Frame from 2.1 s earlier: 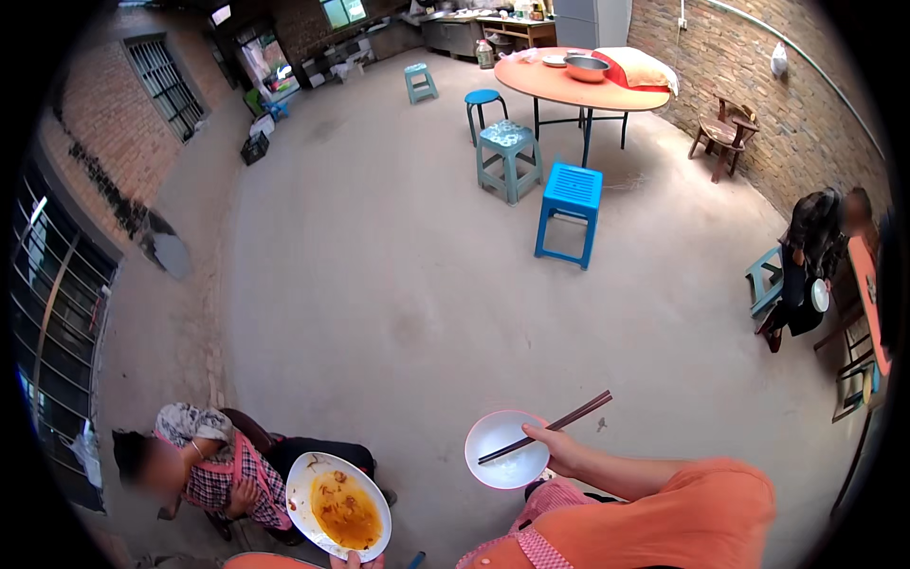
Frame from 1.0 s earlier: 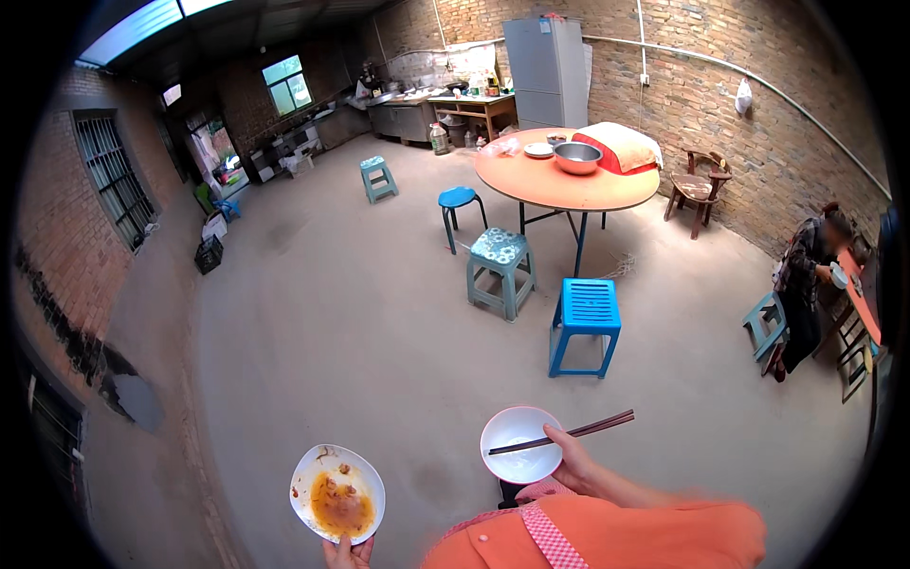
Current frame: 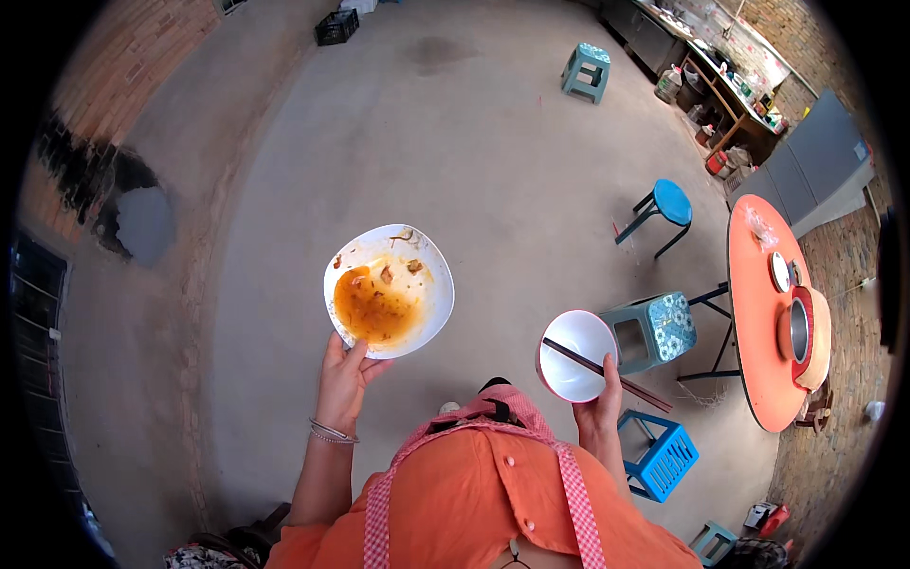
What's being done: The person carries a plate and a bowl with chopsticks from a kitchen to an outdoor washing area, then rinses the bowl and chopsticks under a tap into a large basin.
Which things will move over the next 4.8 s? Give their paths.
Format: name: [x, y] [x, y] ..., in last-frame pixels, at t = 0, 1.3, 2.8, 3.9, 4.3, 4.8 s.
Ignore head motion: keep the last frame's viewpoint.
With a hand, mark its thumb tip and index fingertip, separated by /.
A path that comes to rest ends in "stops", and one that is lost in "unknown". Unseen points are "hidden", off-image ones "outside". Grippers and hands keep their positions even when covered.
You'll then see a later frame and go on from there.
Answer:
white plate with orange sauce: [388, 292] [460, 39] outside outside outside outside
small white bowl with pink rim: [577, 356] [556, 65] outside outside outside outside
pair of dark brown chopsticks: [606, 374] [573, 76] [567, 4] outside outside outside
left hand: [362, 338]/[362, 322] [456, 36]/[452, 37] outside outside outside outside
right hand: [613, 356]/[597, 347] [572, 67]/[567, 74] [566, 0]/[565, 5] outside outside outside

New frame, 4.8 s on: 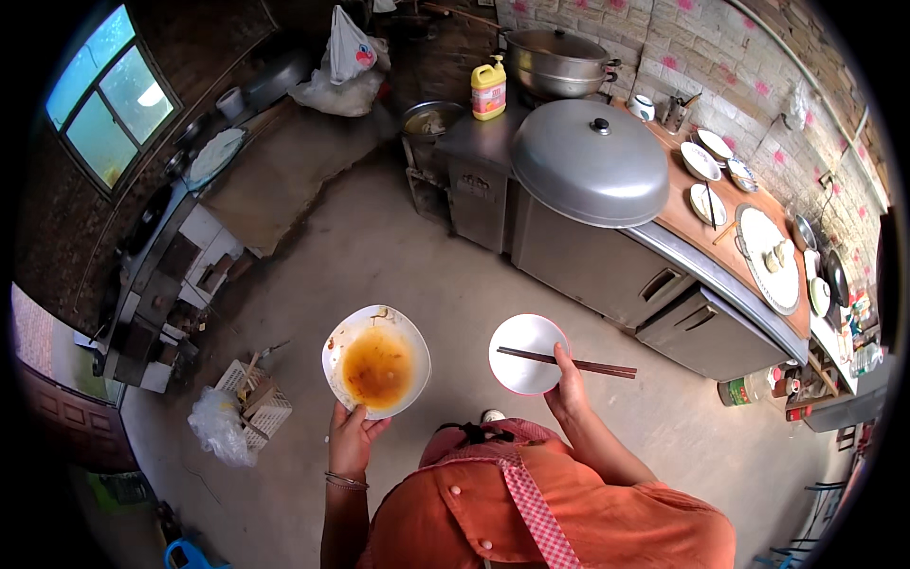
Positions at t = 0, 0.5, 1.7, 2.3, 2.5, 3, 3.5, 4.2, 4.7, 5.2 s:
white plate with orange sauce: [375, 361] [382, 197] [441, 165] [442, 161] [445, 163] [439, 161] [436, 137] [431, 136] [425, 95] [444, 78]
small white bowl with pink rim: [529, 354] [470, 194] [456, 146] [465, 164] [468, 168] [462, 147] stops
pair of dark brown chopsticks: [566, 363] [500, 213] [466, 178] [459, 195] [460, 197] [458, 183] [484, 76] [486, 85] stops
left hand: [362, 405]/[358, 388] [360, 216]/[363, 211] [422, 159]/[428, 162] [427, 160]/[435, 166] [423, 160]/[430, 166] [419, 150]/[426, 157] [434, 119]/[442, 116] [411, 147]/[420, 150] [409, 104]/[418, 106] [427, 86]/[435, 89]
right hand: [562, 345]/[545, 342] [500, 193]/[492, 197] [474, 167]/[479, 174] [469, 181]/[477, 192] [471, 184]/[480, 193] [467, 176]/[483, 182] [473, 79]/[482, 83] [480, 79]/[481, 90] stops

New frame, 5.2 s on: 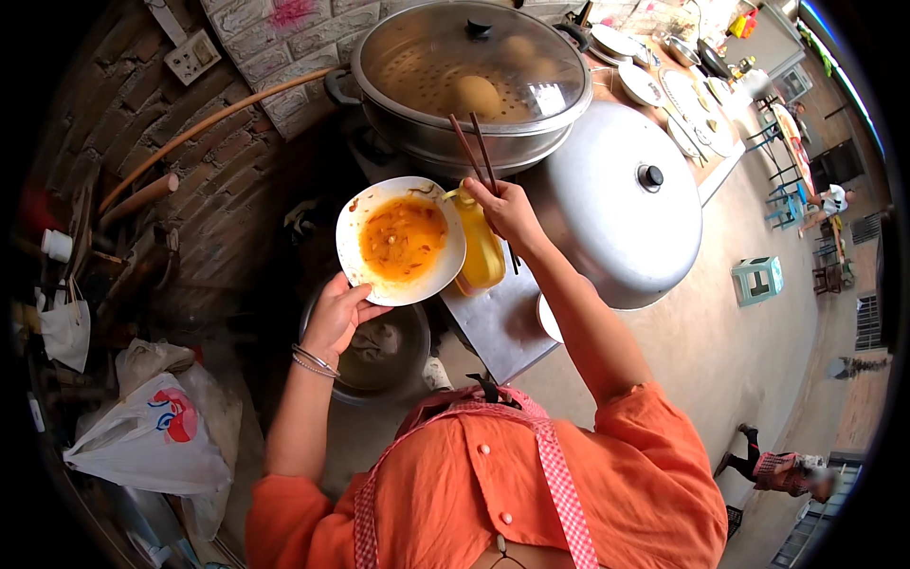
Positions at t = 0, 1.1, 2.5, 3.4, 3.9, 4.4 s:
white plate with orange sauce: [401, 240] [407, 236] [425, 312] [692, 467] [725, 513] [719, 552]
small white bowl with pink rim: [557, 316] [557, 316] [590, 346] [646, 544] outside outside
pair of dark brown chopsticks: [489, 188] [484, 187] [579, 364] [614, 550] outside outside
left hand: [369, 284]/[376, 266] [373, 277]/[380, 261] [370, 347]/[375, 324] [672, 461]/[675, 456] [721, 499]/[719, 499] [724, 540]/[721, 540]
right hand: [468, 182]/[468, 201] [466, 189]/[464, 188] [571, 359]/[572, 357] [617, 544]/[613, 547] outside outside

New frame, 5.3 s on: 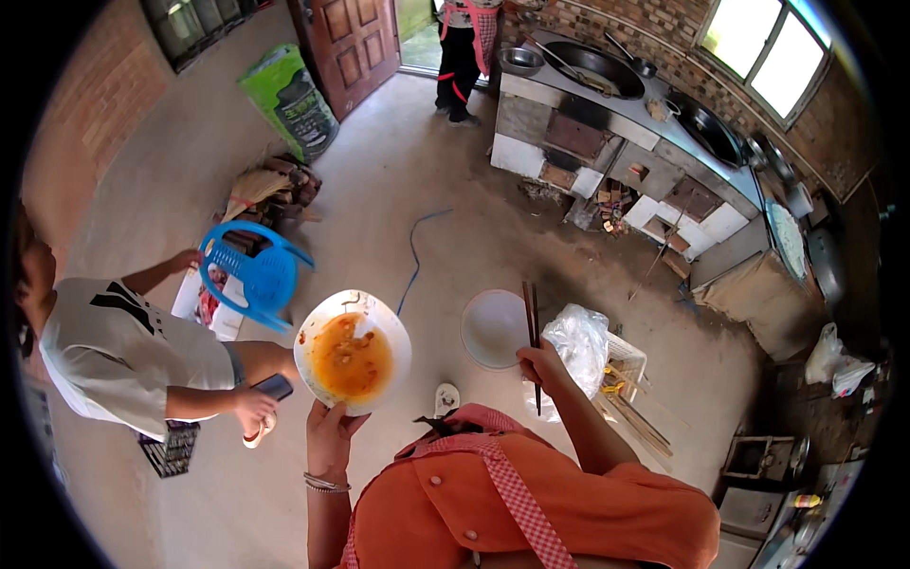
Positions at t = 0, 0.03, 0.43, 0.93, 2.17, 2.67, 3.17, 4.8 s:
white plate with orange sauce: [353, 353] [356, 324] [397, 158] [430, 84] [357, 25] [363, 8] outside outside
small white bowl with pink rim: [496, 329] [491, 308] [486, 186] [499, 117] [409, 36] [395, 25] [399, 20] [419, 17]
pair of dark brown chopsticks: [535, 347] [529, 327] [514, 205] [522, 125] [424, 34] [409, 23] [414, 19] [429, 18]
left hand: [344, 398]/[344, 379] [342, 376]/[342, 357] [375, 182]/[381, 179] [412, 95]/[417, 98] [347, 29]/[348, 31] [355, 10]/[355, 13] outside outside
right hand: [520, 348]/[523, 344] [515, 332]/[518, 328] [501, 206]/[506, 208] [513, 128]/[516, 128] [419, 36]/[419, 37] [406, 24]/[404, 25] [410, 19]/[407, 21] [423, 18]/[427, 19]

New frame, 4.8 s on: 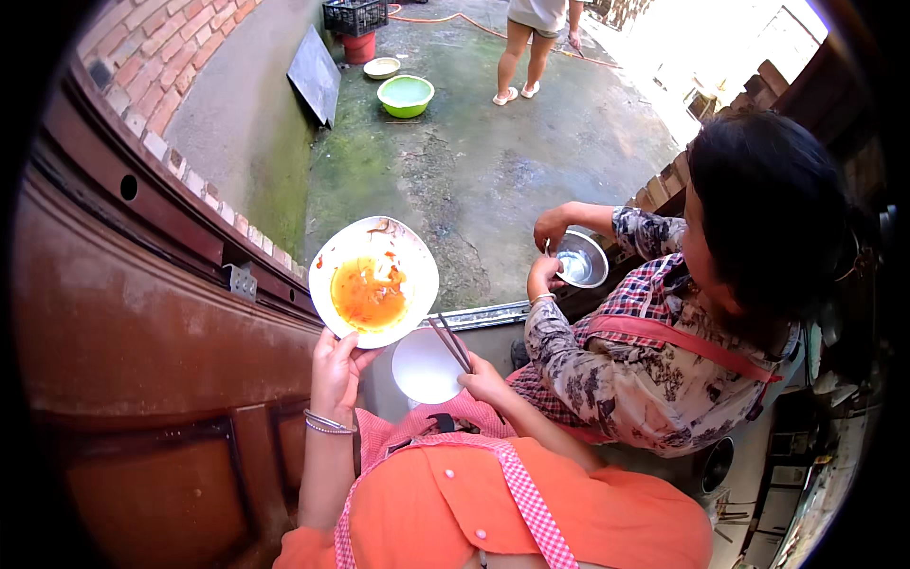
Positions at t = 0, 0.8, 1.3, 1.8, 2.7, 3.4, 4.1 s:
white plate with orange sauce: [373, 282] [455, 113] [489, 74] [526, 56] [592, 48] [633, 52] [644, 48]
small white bowl with pink rim: [429, 366] [462, 242] [506, 150] [556, 117] [626, 110] [663, 100] [675, 92]
pair of dark brown chopsticks: [464, 361] [488, 260] [519, 167] [568, 129] [630, 115] [667, 104] [680, 96]
left hand: [351, 335]/[352, 316] [425, 130]/[430, 128] [464, 76]/[469, 77] [508, 55]/[510, 57] [580, 44]/[581, 47] [627, 50]/[627, 52] [641, 47]/[639, 47]
right hand: [457, 379]/[450, 358] [478, 263]/[482, 252] [509, 164]/[511, 164] [561, 127]/[562, 127] [625, 112]/[626, 114] [663, 102]/[664, 103] [677, 95]/[677, 95]

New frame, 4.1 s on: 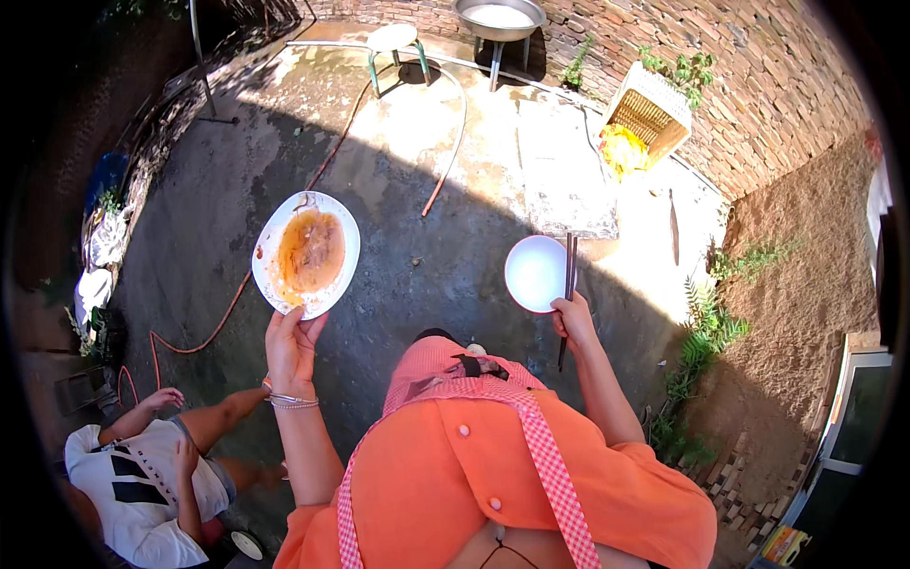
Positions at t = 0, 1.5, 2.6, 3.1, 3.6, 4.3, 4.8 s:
white plate with orange sauce: [306, 255] [331, 12] [352, 4] outside outside outside outside
small white bowl with pink rim: [540, 275] [407, 44] [377, 2] stops
pair of dark brown chopsticks: [567, 299] [421, 42] [375, 2] [362, 0] outside outside outside
left hand: [299, 307]/[297, 290] [327, 18]/[325, 19] [348, 9]/[347, 11] outside/[359, 0] outside outside outside
right hand: [556, 303]/[556, 301] [415, 44]/[415, 44] [381, 1]/outside outside outside outside outside

